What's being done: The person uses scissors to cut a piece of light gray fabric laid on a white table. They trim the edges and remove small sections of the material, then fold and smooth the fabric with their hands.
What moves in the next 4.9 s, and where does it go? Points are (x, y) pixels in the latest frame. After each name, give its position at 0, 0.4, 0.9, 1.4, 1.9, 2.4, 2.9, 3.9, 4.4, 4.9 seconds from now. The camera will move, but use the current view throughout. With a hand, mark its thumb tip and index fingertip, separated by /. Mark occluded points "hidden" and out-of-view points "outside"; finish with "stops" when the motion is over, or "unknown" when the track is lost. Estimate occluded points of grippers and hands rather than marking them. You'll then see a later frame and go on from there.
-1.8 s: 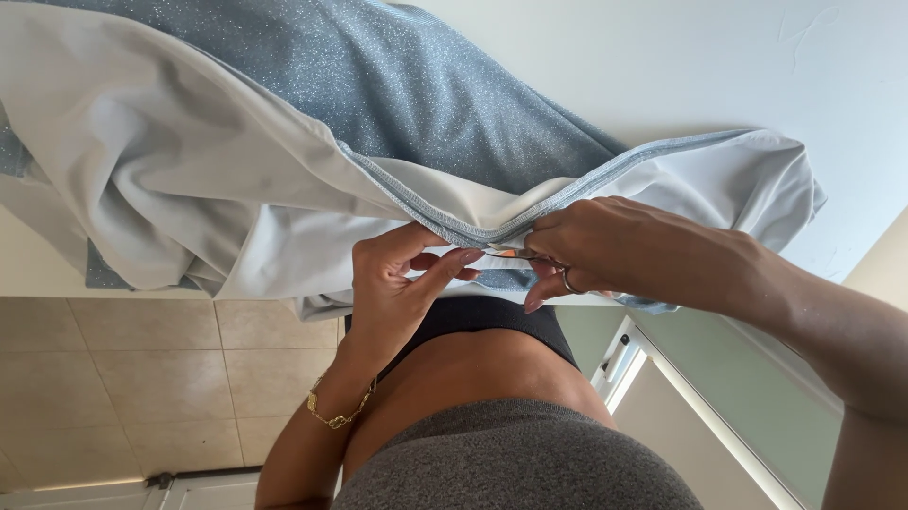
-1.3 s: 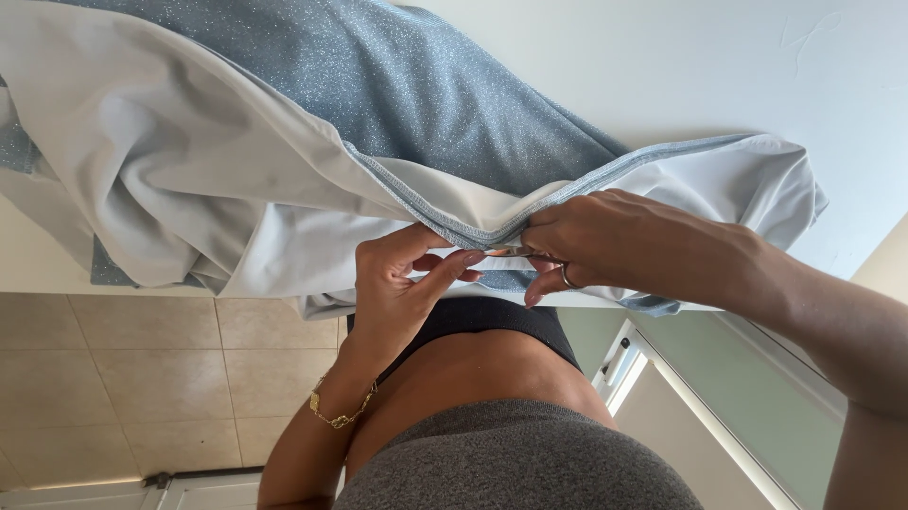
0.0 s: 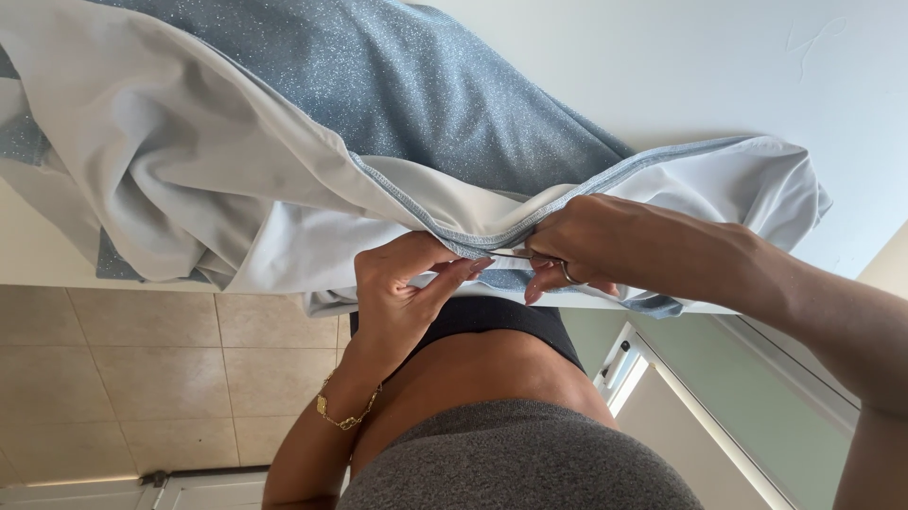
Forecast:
light gray and glittery blue fabric garment: (418, 177) (419, 177) (417, 177) (413, 177) (419, 185) (416, 195) (407, 179) (416, 190) (422, 192) (428, 193)
small metal scissors: (528, 256) (530, 258) (527, 254) (503, 213) (511, 274) (497, 344) (495, 229) (498, 251) (495, 254) (502, 247)
small white and black fabric strip: hidden hidden hidden hidden (517, 208) (515, 266) (510, 180) (498, 195) stops
left hand: (484, 260)/(475, 268) (484, 258)/(474, 267) (487, 258)/(467, 269) (483, 255)/(485, 256) (372, 162)/(372, 154) (167, 33)/(105, 6) (240, 110)/(223, 99) (458, 264)/(450, 275) (462, 275)/(456, 280) (464, 282)/(464, 276)
right hand: (525, 302)/(582, 280) (526, 314)/(589, 286) (526, 302)/(580, 284) (457, 237)/(468, 220) (471, 273)/(480, 266) (487, 321)/(497, 331) (458, 239)/(456, 228) (466, 252)/(465, 251) (463, 257)/(462, 255) (467, 254)/(466, 245)

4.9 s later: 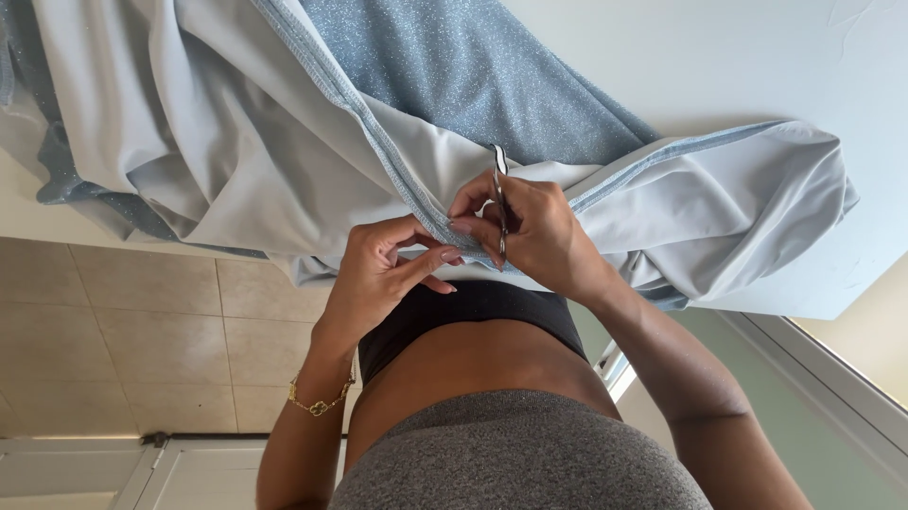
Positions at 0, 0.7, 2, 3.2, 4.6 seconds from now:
small metal scissors: (502, 220) (493, 280) (512, 257) (525, 265) (521, 212)
left hand: (459, 254)/(460, 249) (462, 249)/(465, 243) (466, 246)/(462, 248) (470, 245)/(469, 244) (462, 235)/(463, 247)
right hand: (465, 225)/(464, 215) (480, 323)/(490, 303) (487, 317)/(489, 306) (508, 318)/(510, 313) (475, 216)/(479, 216)

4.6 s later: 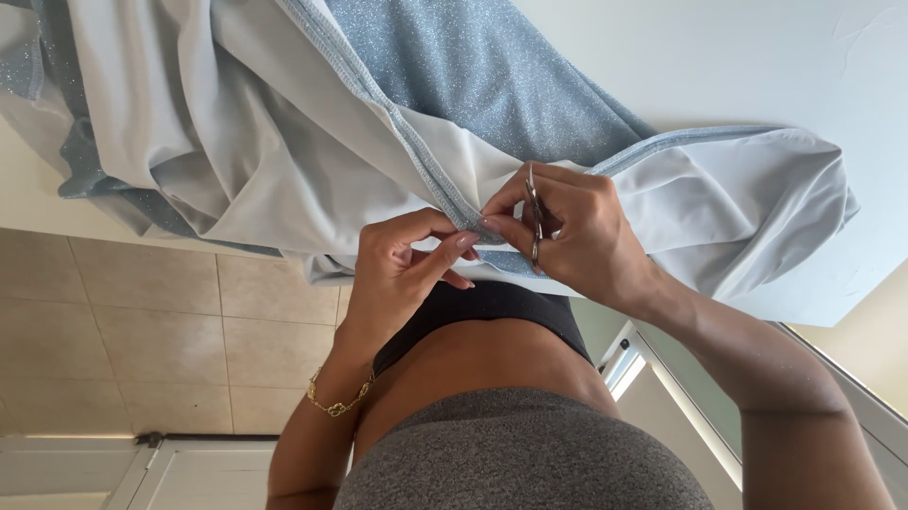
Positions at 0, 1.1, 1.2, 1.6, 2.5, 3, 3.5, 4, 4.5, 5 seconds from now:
light gray and glittery blue fabric garment: (433, 156) (438, 154) (438, 154) (436, 153) (439, 151) (438, 149) (437, 153) (439, 155) (438, 156) (422, 138)
small metal scissors: (535, 215) (522, 270) (524, 269) (526, 266) (529, 264) (530, 268) (526, 212) (538, 217) (543, 221) (577, 220)
small white and black fabric strip: hidden hidden hidden hidden hidden hidden (552, 152) (515, 169) (515, 167) (548, 157)
left hand: (477, 236)/(477, 249) (486, 248)/(479, 245) (485, 248)/(478, 245) (483, 250)/(482, 243) (483, 249)/(482, 242) (483, 249)/(482, 242) (486, 251)/(484, 238) (467, 233)/(475, 246) (457, 219)/(459, 229) (510, 198)/(557, 127)
right hand: (490, 219)/(494, 218) (518, 326)/(544, 315) (511, 327)/(552, 314) (509, 324)/(559, 307) (498, 308)/(530, 314) (498, 316)/(527, 319) (475, 236)/(486, 223) (482, 215)/(491, 223) (491, 214)/(499, 220) (538, 212)/(538, 186)

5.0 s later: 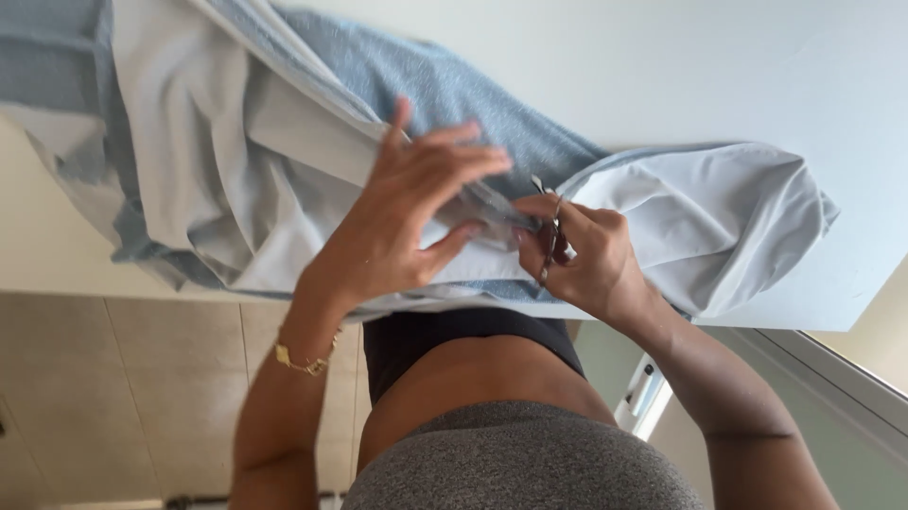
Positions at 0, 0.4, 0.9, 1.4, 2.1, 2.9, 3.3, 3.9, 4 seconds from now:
light gray and glittery blue fabric garment: (411, 184) (462, 182) (481, 175) (522, 190) (503, 180) (479, 184) (499, 186) (482, 188) (478, 187)
small metal scissors: (552, 241) (594, 223) (604, 217) (587, 239) (560, 240) (595, 159) (536, 99) (570, 30) (563, 27)
small white and black fabric strip: (517, 191) (537, 182) (564, 171) hidden hidden hidden hidden (630, 20) outside
left hand: (486, 226)/(513, 164) (456, 210)/(464, 181) (495, 193)/(490, 212) (492, 212)/(502, 242) (491, 214)/(492, 223) (472, 161)/(468, 155) (543, 115)/(522, 140) (448, 123)/(430, 95) (445, 140)/(432, 111)
right hand: (518, 237)/(514, 215) (554, 199)/(554, 186) (552, 208)/(552, 206) (524, 215)/(538, 195) (514, 210)/(505, 211) (567, 133)/(590, 107) (504, 113)/outside (552, 71)/(584, 9) (559, 77)/outside

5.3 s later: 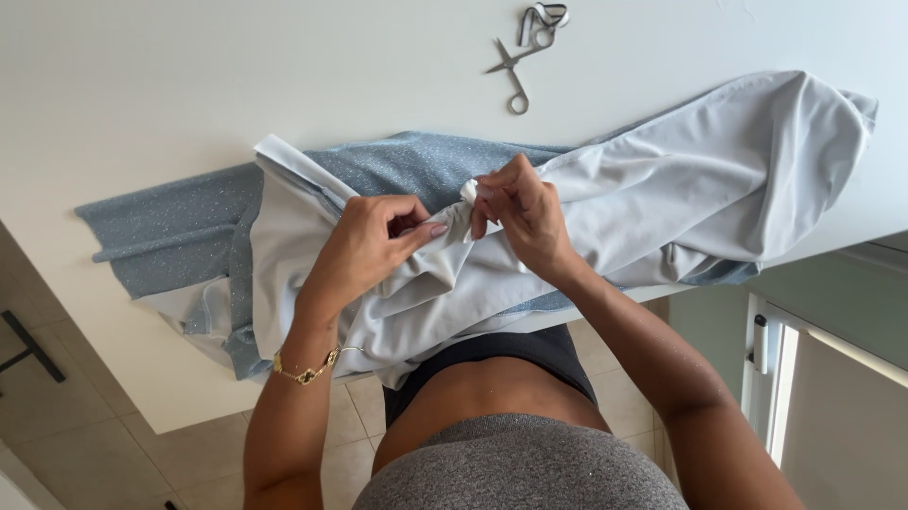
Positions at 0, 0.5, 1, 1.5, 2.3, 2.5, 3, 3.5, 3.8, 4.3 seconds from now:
light gray and glittery blue fabric garment: (475, 248) (481, 245) (465, 262) (447, 268) (465, 251) (470, 241) (455, 251) (428, 263) (427, 264) (447, 262)
left hand: (443, 230)/(431, 239) (393, 268)/(374, 287) (348, 329)/(336, 356) (373, 392)/(363, 414) (441, 196)/(445, 199) (403, 203)/(408, 204) (396, 237)/(401, 247) (300, 330)/(309, 341) (309, 338)/(313, 352) (249, 364)/(250, 377)
right hand: (487, 189)/(481, 189) (558, 158)/(556, 154) (440, 143)/(424, 149) (370, 163)/(373, 170) (492, 141)/(488, 137) (592, 88)/(600, 88) (420, 193)/(434, 200) (474, 214)/(487, 206) (505, 180)/(518, 179) (558, 199)/(568, 188)

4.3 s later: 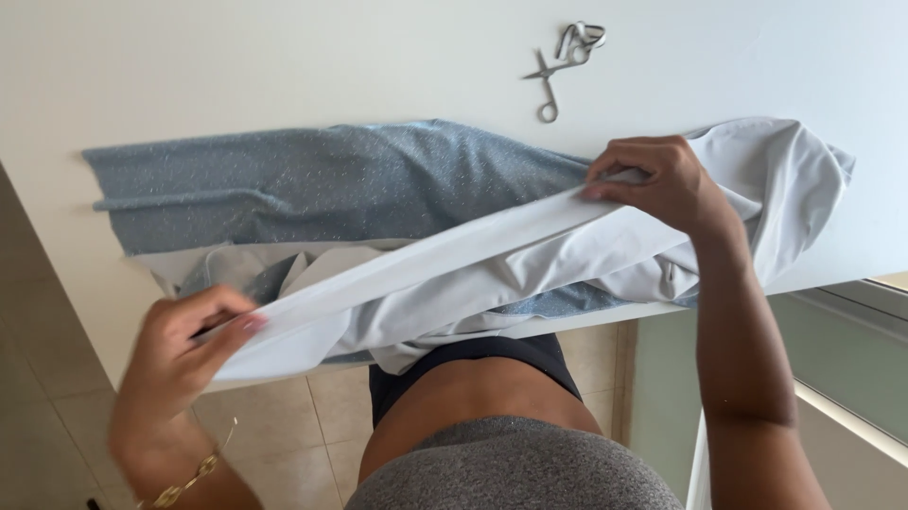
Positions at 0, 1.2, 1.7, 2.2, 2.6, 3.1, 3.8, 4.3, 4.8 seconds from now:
light gray and glittery blue fabric garment: (475, 241) (460, 232) (457, 233) (457, 232) (457, 232) (460, 236) (462, 236) (469, 233) (482, 233)
left hand: (261, 323)/(258, 338) (413, 335)/(409, 302) (429, 262)/(432, 253) (427, 257)/(438, 256) (428, 257)/(437, 254) (425, 259)/(438, 261) (422, 254)/(440, 258) (426, 266)/(444, 273) (480, 258)/(486, 250)
right hand: (582, 196)/(592, 187) (589, 263)/(582, 258) (451, 266)/(451, 265) (449, 263)/(452, 264) (445, 266)/(451, 264) (456, 307)/(461, 302) (466, 271)/(473, 272) (501, 332)/(506, 329) (495, 257)/(502, 254)

